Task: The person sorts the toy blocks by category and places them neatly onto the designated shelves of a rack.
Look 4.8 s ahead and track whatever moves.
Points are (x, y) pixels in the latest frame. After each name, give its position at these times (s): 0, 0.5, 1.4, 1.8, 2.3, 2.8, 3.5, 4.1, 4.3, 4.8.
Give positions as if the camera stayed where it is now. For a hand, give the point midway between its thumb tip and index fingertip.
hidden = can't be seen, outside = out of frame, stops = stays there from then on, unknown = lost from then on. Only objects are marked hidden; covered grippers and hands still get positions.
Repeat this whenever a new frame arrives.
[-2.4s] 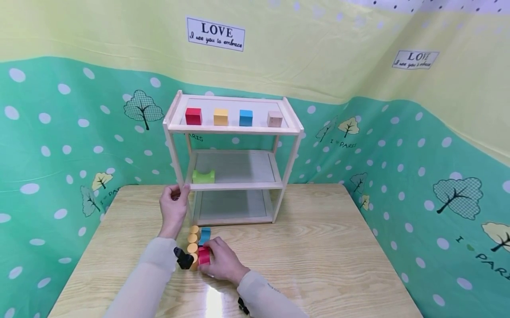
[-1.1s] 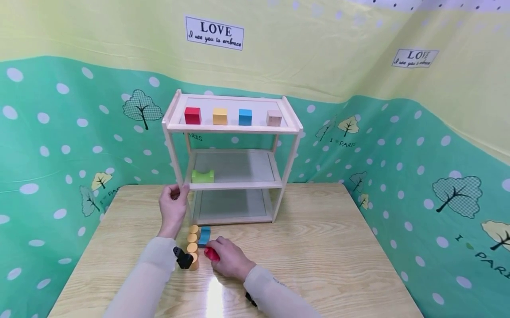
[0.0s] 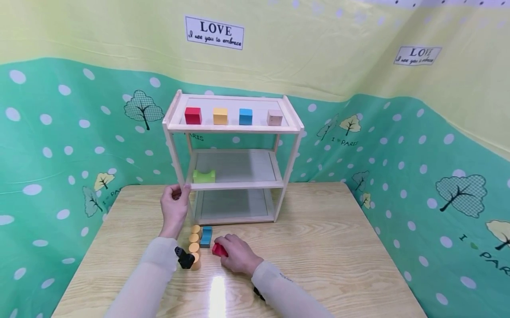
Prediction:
red arch block: (220, 251) (222, 249) (225, 247) (229, 242) (230, 237) (230, 225) (236, 203) (238, 187) (236, 184) (235, 179)
right hand: (215, 252) (217, 252) (219, 249) (222, 245) (223, 239) (223, 228) (229, 205) (229, 189) (228, 186) (226, 178)

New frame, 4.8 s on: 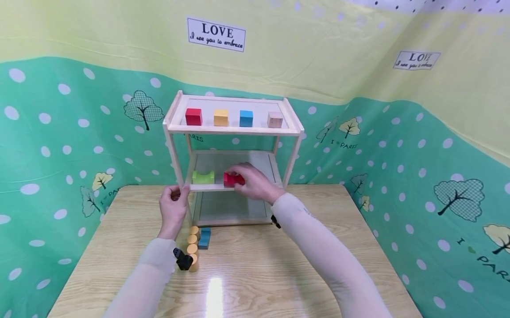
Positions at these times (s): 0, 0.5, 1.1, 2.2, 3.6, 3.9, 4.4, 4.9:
right hand: (226, 180) (226, 177) (226, 178) (230, 176) (232, 203) (228, 209) (221, 218) (214, 227)

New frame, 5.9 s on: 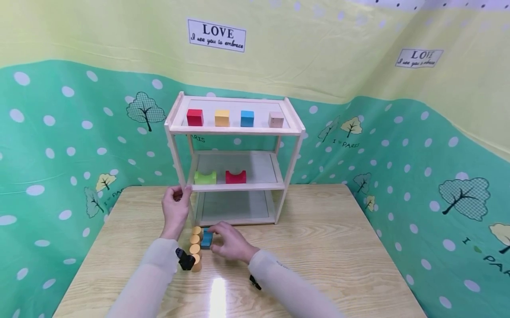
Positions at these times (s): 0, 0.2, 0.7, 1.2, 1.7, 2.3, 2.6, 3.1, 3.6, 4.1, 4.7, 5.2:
blue arch block: (206, 239) (206, 240) (207, 238) (207, 237) (209, 239) (211, 242) (212, 243) (215, 244) stops

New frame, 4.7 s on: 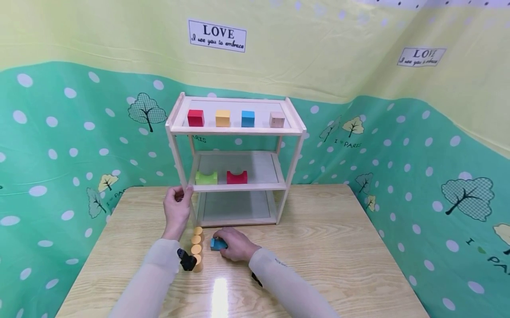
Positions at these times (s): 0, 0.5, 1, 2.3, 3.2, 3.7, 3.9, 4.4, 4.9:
blue arch block: (219, 244) (220, 244) (222, 245) (237, 232) (262, 191) (261, 181) (260, 179) stops
right hand: (213, 245) (214, 244) (214, 246) (230, 233) (254, 193) (254, 179) stops

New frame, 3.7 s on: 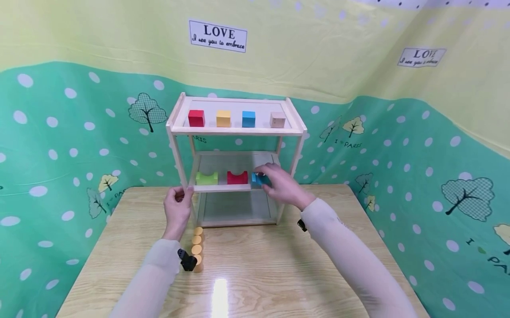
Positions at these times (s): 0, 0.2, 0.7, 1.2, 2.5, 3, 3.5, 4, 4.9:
right hand: (255, 179) (254, 177) (253, 175) (253, 176) (252, 177) (251, 169) (252, 175) (266, 184) (285, 184)

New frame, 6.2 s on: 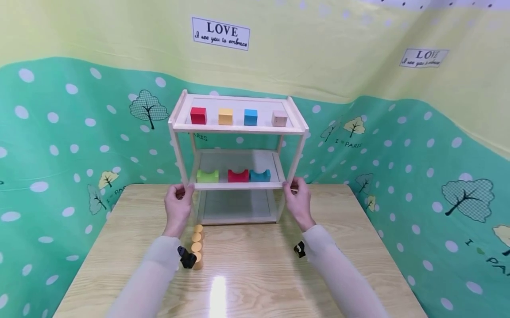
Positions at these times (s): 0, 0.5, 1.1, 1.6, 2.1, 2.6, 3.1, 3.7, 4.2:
left hand: (185, 186) (185, 186) (184, 185) (184, 187) (182, 200) (183, 220) (186, 239) (189, 252) (192, 258)

